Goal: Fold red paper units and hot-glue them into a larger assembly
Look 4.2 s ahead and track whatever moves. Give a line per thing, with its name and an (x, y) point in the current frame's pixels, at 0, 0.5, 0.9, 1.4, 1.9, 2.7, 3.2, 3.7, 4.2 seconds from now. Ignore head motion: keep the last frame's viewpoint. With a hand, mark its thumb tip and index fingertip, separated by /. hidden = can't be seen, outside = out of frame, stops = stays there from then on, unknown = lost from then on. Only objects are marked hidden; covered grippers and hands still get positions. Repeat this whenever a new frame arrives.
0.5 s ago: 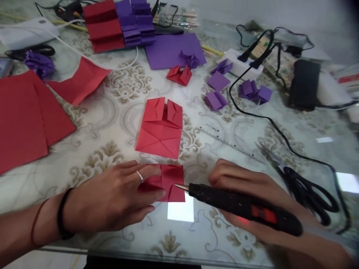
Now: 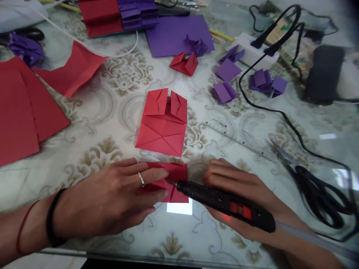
black hot glue gun: (225, 204) (222, 203) (223, 204) (229, 203) (237, 203) (244, 192) (246, 190) (248, 183) (251, 147)
right hand: (203, 198)/(214, 204) (201, 200)/(213, 204) (204, 198)/(217, 204) (208, 198)/(220, 205) (213, 198)/(228, 206) (218, 187)/(233, 199) (221, 185)/(240, 199) (227, 181)/(235, 187) (269, 157)/(258, 143)

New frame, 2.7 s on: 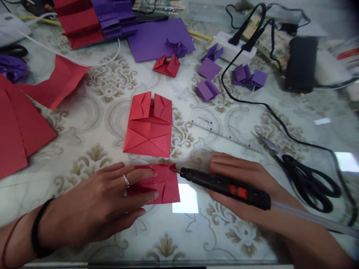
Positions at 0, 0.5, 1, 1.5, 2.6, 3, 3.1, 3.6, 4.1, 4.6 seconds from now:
black hot glue gun: (225, 187) (227, 184) (228, 177) (231, 142) stops
left hand: (139, 200)/(157, 196) (138, 201)/(158, 197) (138, 201)/(157, 198) (139, 204)/(156, 198) (142, 203)/(155, 198) (140, 201)/(158, 191) (140, 200)/(160, 191) (140, 200)/(157, 194) (142, 200)/(162, 189) (141, 201)/(162, 190)
right hand: (204, 184)/(219, 194) (208, 181)/(225, 194) (212, 178)/(220, 182) (249, 150)/(240, 137) (179, 188)/(158, 182) (178, 188)/(157, 182) (179, 188)/(156, 182) (183, 186)/(165, 181) (182, 184)/(165, 181) (183, 182)/(171, 178)

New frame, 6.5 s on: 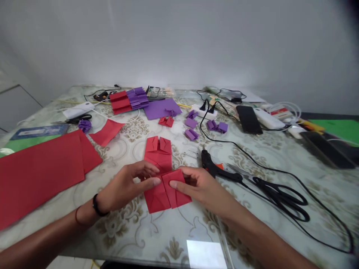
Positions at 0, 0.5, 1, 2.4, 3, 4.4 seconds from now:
small folded red paper unit: (167, 191) (169, 201) (164, 200) (158, 199) (156, 188) (157, 195)
left hand: (159, 181)/(159, 176) (153, 168)/(149, 179) (165, 197)/(150, 201) (160, 196)/(145, 201) (158, 186)/(144, 195) (160, 193)/(148, 199)
right hand: (167, 182)/(169, 185) (167, 186)/(175, 198) unknown

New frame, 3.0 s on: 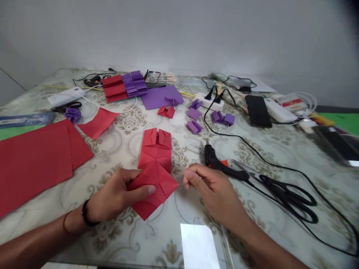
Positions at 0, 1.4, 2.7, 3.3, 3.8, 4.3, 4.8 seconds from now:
small folded red paper unit: (153, 189) (153, 196) (156, 196) (156, 198) (157, 198) (158, 196) (160, 191)
left hand: (155, 187)/(139, 195) (157, 195)/(143, 200) (158, 198)/(159, 188) (151, 198)/(154, 201) (145, 192)/(152, 200) (131, 169)/(132, 177) (114, 148)/(112, 167)
right hand: (185, 167)/(189, 188) (179, 175)/(185, 194) (163, 197)/(174, 210) (162, 198)/(154, 198) (162, 201)/(162, 208) (164, 194)/(160, 201) (164, 195)/(162, 181)

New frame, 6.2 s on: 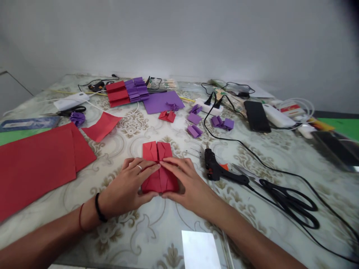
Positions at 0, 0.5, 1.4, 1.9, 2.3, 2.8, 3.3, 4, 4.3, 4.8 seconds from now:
small folded red paper unit: (160, 179) (159, 179) (159, 180) (162, 179) (160, 186) (161, 186) (161, 187) (158, 195) (157, 197) (160, 185)
left hand: (154, 189)/(161, 167) (146, 189)/(161, 180) (153, 193)/(149, 182) (148, 189)/(146, 193) (148, 199)/(147, 200) (147, 198)/(146, 202) (149, 195)/(146, 198) (138, 206)/(139, 213) (138, 207)/(137, 213) (149, 198)/(142, 200)
right hand: (162, 191)/(158, 163) (166, 188)/(159, 170) (176, 183)/(162, 183) (185, 179)/(180, 178) (172, 194)/(175, 191) (176, 194)/(177, 201) (174, 200)/(173, 206) (169, 212)/(167, 217) (165, 215)/(166, 219) (173, 204)/(176, 204)

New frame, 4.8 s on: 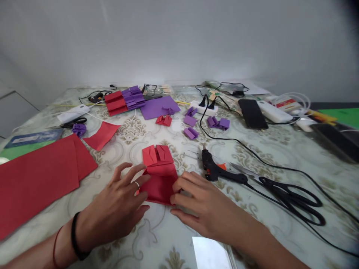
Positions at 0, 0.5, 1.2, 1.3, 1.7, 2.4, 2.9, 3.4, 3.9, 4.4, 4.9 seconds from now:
small folded red paper unit: (159, 189) (153, 191) (146, 208) (145, 208) (146, 208) (149, 191) (146, 199) (150, 211) (155, 205) (155, 218) (155, 213)
left hand: (148, 202)/(141, 204) (147, 191)/(146, 193) (128, 195)/(139, 195) (128, 192)/(138, 196) (125, 194)/(129, 202) (127, 179)/(139, 174) (123, 179)/(137, 175) (135, 189)/(136, 198) (139, 194)/(143, 200) (143, 200)/(158, 186) (138, 201)/(153, 195)
right hand: (171, 207)/(175, 207) (167, 211)/(169, 214) (156, 228)/(156, 228) (156, 230)/(156, 228) (156, 233)/(155, 229) (168, 219)/(155, 215) (165, 218)/(155, 183) (160, 207)/(154, 178) (156, 218)/(154, 173) (167, 198)/(154, 189) (170, 200)/(156, 189)

